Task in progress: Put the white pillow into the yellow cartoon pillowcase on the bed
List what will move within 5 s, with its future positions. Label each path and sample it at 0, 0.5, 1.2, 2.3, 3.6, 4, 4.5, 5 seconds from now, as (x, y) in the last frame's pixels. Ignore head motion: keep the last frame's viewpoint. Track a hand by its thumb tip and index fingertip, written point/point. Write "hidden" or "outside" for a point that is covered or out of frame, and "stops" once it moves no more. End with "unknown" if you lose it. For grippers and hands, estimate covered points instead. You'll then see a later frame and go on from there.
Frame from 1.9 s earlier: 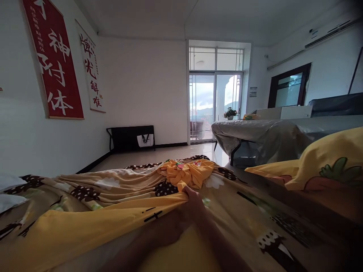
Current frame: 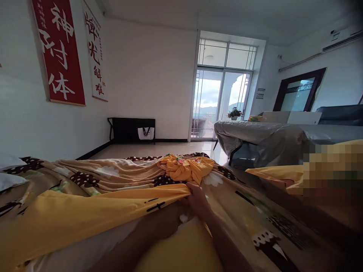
left hand: (186, 215)/(195, 215) (186, 220)/(205, 212) (182, 215)/(198, 210) (181, 217)/(198, 202) unknown
right hand: (186, 197)/(187, 196) (187, 195)/(184, 196) (189, 197)/(180, 195) (189, 197)/(180, 192) (190, 200)/(186, 200) (188, 197)/(181, 194) (187, 195)/(180, 190) (186, 194)/(180, 190)

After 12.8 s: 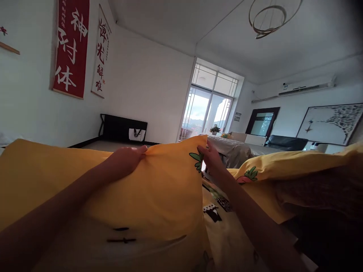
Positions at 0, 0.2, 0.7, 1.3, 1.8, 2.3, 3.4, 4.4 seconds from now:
yellow cartoon pillowcase: (116, 202) (118, 199) (116, 180) (113, 191) (120, 196) (132, 195) (132, 206) (131, 202)
white pillow: (125, 249) (127, 244) (120, 226) (115, 231) (117, 234) (118, 241) hidden hidden
left hand: (145, 155)/(141, 159) (145, 152)/(142, 156) (140, 138)/(131, 140) (173, 128)/(171, 115) (176, 120)/(171, 127) (190, 126)/(175, 126) (195, 125)/(185, 132) (193, 132)/(186, 134)
right hand: (197, 147)/(195, 141) (191, 147)/(191, 154) (192, 126)/(192, 135) (181, 117)/(182, 130) (182, 133)/(181, 134) (179, 169)/(181, 169) (181, 166)/(179, 166) (191, 155)/(192, 161)

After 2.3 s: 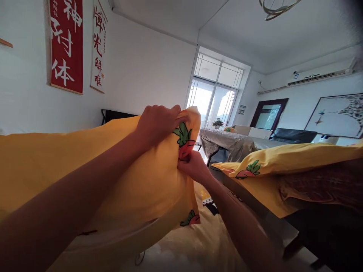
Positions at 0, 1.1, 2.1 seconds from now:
yellow cartoon pillowcase: (125, 189) (124, 200) (123, 196)
left hand: (186, 117)/(171, 117) (191, 115)/(181, 123) (189, 123)/(183, 126)
right hand: (176, 163)/(178, 163) (177, 160)/(176, 160) (188, 147)/(190, 155)

